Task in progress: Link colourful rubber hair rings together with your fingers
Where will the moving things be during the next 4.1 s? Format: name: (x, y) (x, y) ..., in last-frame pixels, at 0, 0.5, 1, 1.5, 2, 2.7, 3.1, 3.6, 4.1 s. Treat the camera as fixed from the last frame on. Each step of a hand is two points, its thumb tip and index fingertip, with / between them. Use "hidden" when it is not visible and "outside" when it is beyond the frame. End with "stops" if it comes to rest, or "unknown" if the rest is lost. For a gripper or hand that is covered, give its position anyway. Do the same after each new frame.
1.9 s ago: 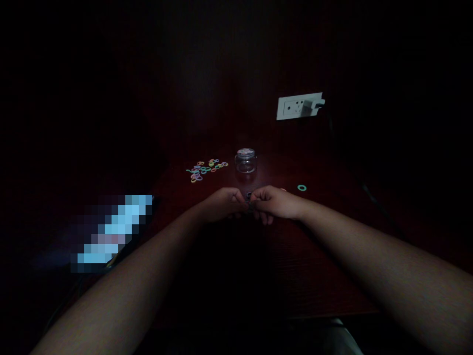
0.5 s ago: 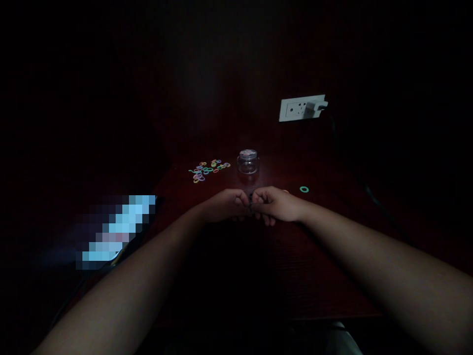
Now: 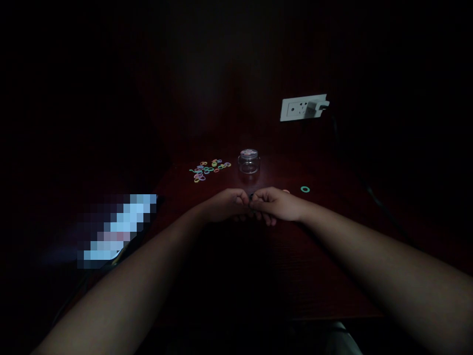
left hand: (254, 209)/(248, 208) (253, 208)/(247, 205) (253, 205)/(250, 204) (254, 204)/(247, 202) (253, 206)/(248, 199) (254, 206)/(249, 204) (252, 204)/(247, 202) (249, 199)/(249, 200) (253, 201)/(249, 200)
right hand: (248, 207)/(255, 211) (249, 208)/(256, 210) (246, 207)/(257, 208) (248, 208)/(252, 206) stops

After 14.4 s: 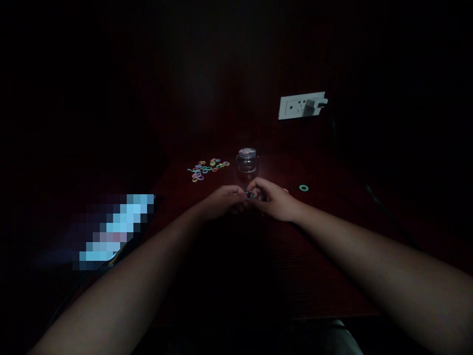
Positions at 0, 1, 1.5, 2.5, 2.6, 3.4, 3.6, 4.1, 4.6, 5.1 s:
right hand: (250, 202)/(249, 196) (250, 200)/(250, 199) (251, 202)/(250, 196) (249, 200)/(251, 202) (250, 200)/(251, 201) (250, 201)/(250, 201) (250, 202)/(251, 200) (252, 204)/(252, 203) stops

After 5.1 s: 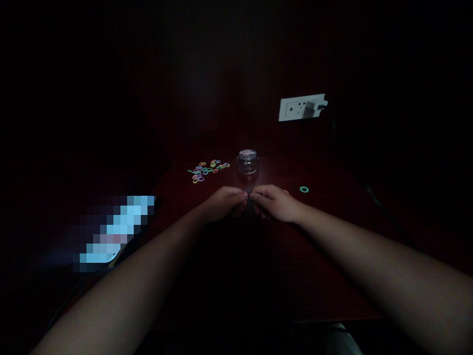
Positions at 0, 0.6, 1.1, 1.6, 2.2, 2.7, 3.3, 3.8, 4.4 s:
left hand: (249, 194)/(245, 206) (249, 195)/(244, 204) (248, 195)/(244, 203) (250, 197)/(246, 206) (250, 198)/(247, 207) (249, 198)/(246, 206) (250, 200)/(247, 207) (250, 199)/(247, 206) (251, 204)/(246, 209)

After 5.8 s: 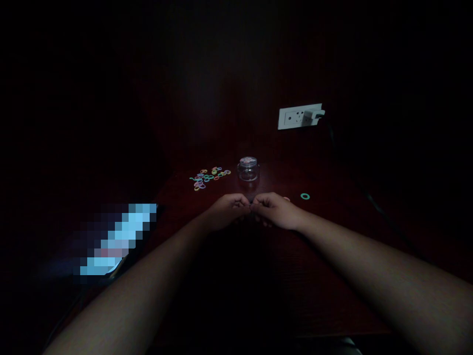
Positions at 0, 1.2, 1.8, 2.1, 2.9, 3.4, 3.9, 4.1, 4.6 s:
left hand: (253, 209)/(250, 211) (253, 211)/(249, 213) (251, 209)/(249, 212) (253, 210)/(249, 213) (251, 206)/(248, 209) (249, 206)/(247, 209) (250, 207)/(247, 210) (250, 209)/(247, 213) (239, 215)/(234, 222)
right hand: (250, 210)/(256, 215) (254, 202)/(257, 206) (253, 205)/(256, 207) (254, 202)/(257, 205) (250, 209)/(255, 213) (250, 211)/(254, 214) (251, 212)/(254, 215) (251, 214)/(256, 217) (254, 207)/(259, 211)

